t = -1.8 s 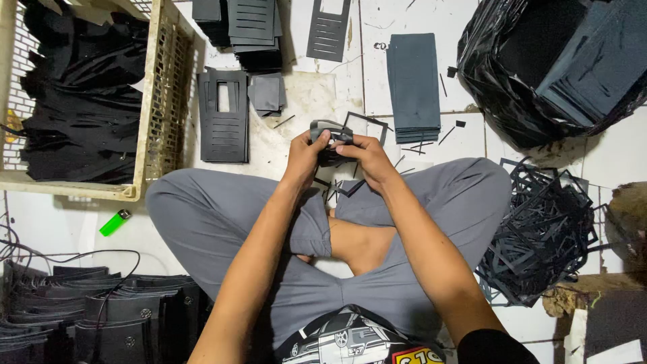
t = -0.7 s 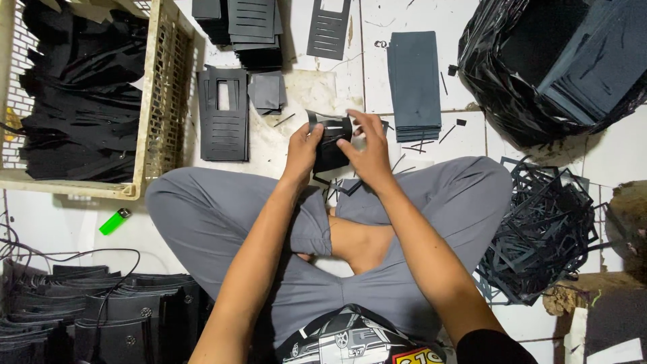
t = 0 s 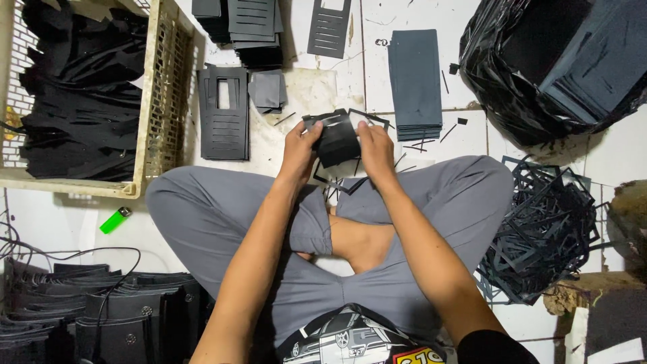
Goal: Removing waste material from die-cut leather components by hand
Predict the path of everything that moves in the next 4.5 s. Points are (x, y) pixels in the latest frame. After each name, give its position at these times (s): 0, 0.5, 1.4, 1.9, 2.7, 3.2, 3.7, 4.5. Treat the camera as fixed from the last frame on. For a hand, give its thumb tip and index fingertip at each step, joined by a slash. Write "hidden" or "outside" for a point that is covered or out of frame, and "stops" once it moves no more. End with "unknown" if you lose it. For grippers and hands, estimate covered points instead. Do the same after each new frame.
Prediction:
left hand: (318, 122)/(320, 119) (333, 133)/(336, 135) (340, 135)/(335, 137) (328, 130)/(332, 137) (337, 146)/(333, 128) (339, 148)/(339, 133) (329, 133)/(331, 124) (326, 129)/(329, 133)
right hand: (361, 123)/(354, 136) (341, 142)/(341, 145) (336, 147)/(337, 146) (333, 148)/(332, 146) (338, 141)/(340, 141) (355, 129)/(351, 131) (364, 127)/(361, 139) (331, 146)/(333, 149)

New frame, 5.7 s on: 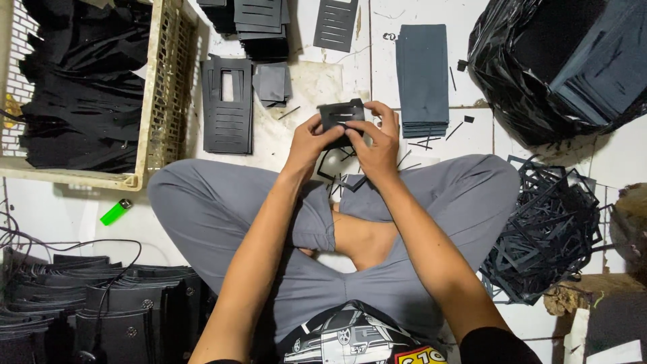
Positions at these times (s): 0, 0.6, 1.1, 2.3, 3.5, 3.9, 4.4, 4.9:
black slotted leather panel with window: (341, 119) (342, 119) (343, 118) (347, 117) (354, 116) (359, 115) (355, 118) (351, 118)
left hand: (345, 129)/(338, 117) (344, 135)/(345, 136) (340, 130)/(346, 140) (347, 129)/(345, 125) (338, 121)/(337, 122) (302, 117)/(307, 131) (345, 128)/(347, 120) (342, 126)/(341, 130)
right hand: (345, 128)/(346, 123) (349, 124)/(348, 126) (344, 129)/(347, 129) (349, 132)/(350, 136) (362, 120)/(353, 118) (380, 113)/(370, 109) (351, 131)/(352, 121) (347, 130)/(348, 134)

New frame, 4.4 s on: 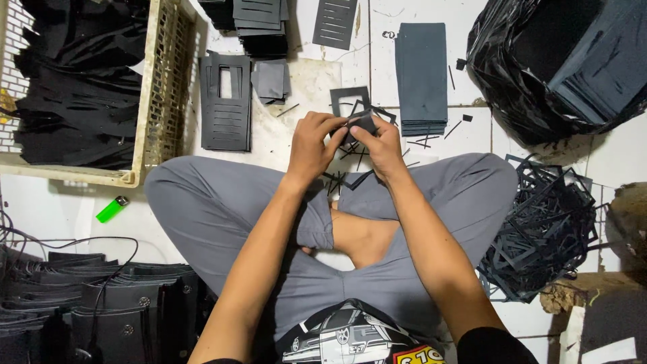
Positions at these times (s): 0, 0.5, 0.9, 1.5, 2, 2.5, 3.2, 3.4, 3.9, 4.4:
black slotted leather panel with window: (355, 118) (352, 119) (345, 120) (347, 118) (356, 112) (333, 124) (264, 122) (234, 111) (221, 111) (226, 104)
thin black leather border offcut: (358, 152) (358, 152) (358, 152) (358, 152) (358, 152) (358, 152) (358, 152) (358, 152) (358, 152) (368, 138)
left hand: (345, 129)/(347, 120) (342, 127)/(341, 131) (327, 118)/(336, 128) (345, 126)/(342, 126) (337, 121)/(339, 154) (322, 119)/(325, 101) (225, 128)/(224, 107) (189, 117)/(186, 101) (217, 129)/(213, 117) (349, 163)/(343, 137)
right hand: (351, 132)/(352, 122) (347, 130)/(348, 135) (336, 140)/(336, 142) (350, 130)/(352, 137) (380, 117)/(375, 116) (345, 143)/(341, 133) (273, 135)/(282, 97) (236, 121)/(247, 100) (340, 136)/(331, 131) (372, 150)/(375, 142)

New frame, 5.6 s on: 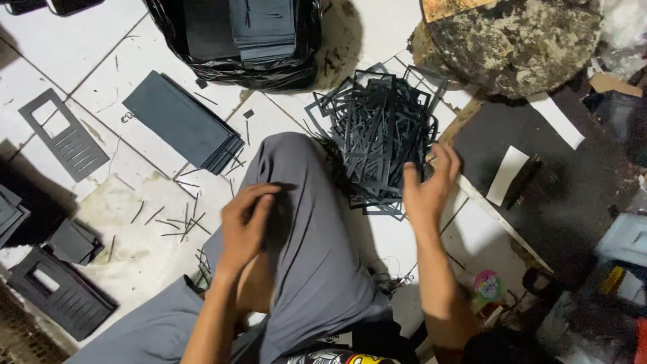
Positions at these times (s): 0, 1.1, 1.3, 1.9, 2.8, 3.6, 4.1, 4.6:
bunch of dark die-cut leather sheets: (180, 119) (180, 119) (180, 119) (168, 123) (136, 230) (152, 236) (152, 235) (154, 229)
left hand: (270, 196)/(279, 190) (175, 191)/(156, 170) (173, 191)/(154, 170) (168, 194)/(146, 174) (103, 250)/(98, 244) (92, 243)/(100, 231) (77, 248)/(97, 246) (116, 234)/(112, 225)
right hand: (406, 165)/(432, 147) (186, 136)/(194, 124) (189, 131)/(195, 119) (192, 135)/(190, 118) (167, 223)/(136, 193) (127, 235)/(124, 225) (143, 224)/(145, 219) (116, 233)/(133, 234)

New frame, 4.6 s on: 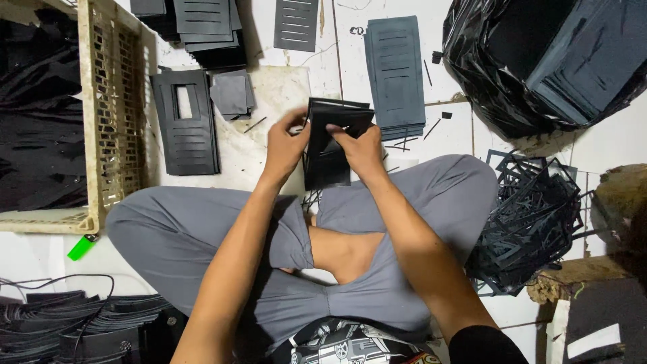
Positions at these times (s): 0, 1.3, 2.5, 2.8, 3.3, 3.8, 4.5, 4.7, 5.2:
bunch of dark die-cut leather sheets: (334, 142) (335, 138) (312, 128) (312, 128) (332, 136) (308, 141) (308, 138) (308, 141) (310, 146)
small rectangular leather cutouts: hidden (277, 108) (230, 92) stops
left hand: (314, 122)/(311, 110) (267, 102)/(275, 100) (208, 121)/(182, 97) (242, 120)/(241, 107) (307, 142)/(305, 128) (295, 143)/(292, 134) (288, 140)/(284, 135) (285, 136)/(275, 122) (295, 133)/(284, 118)
right hand: (328, 125)/(339, 138) (341, 119)/(343, 126) (259, 106)/(263, 93) (325, 124)/(322, 113) (338, 132)/(343, 124) (323, 142)/(332, 115) (332, 135)/(329, 132) (333, 137)/(334, 129) (326, 133)/(324, 126)

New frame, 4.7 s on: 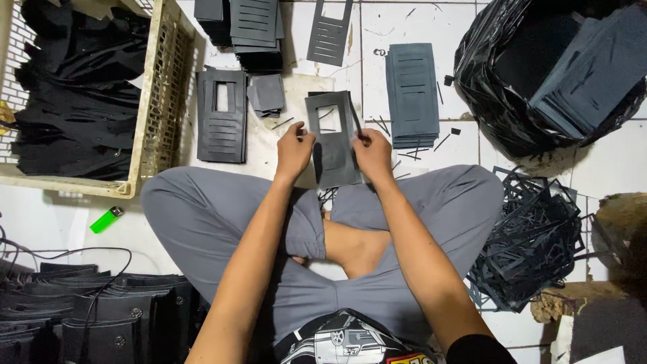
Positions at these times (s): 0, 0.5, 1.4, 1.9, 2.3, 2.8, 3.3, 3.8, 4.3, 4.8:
bunch of dark die-cut leather sheets: (334, 140) (335, 143) (327, 143) (330, 147) (327, 143) (334, 145) (335, 150) (334, 153) stops
left hand: (312, 135)/(303, 124) (321, 133)/(312, 121) (323, 118)/(314, 127) (332, 125)/(319, 136) (327, 122)/(313, 135) (336, 129)/(328, 135) (343, 133)/(328, 142) (338, 137)/(332, 142) (343, 135)/(333, 146) (345, 136)/(337, 147)
right hand: (355, 142)/(356, 135) (349, 136)/(347, 130) (347, 131)/(346, 135) (347, 129)/(345, 131) (346, 133)/(346, 132) (346, 129)/(344, 134) (345, 133)/(345, 145) (351, 123)/(350, 144) (340, 135)/(344, 128) (346, 124)/(337, 127)

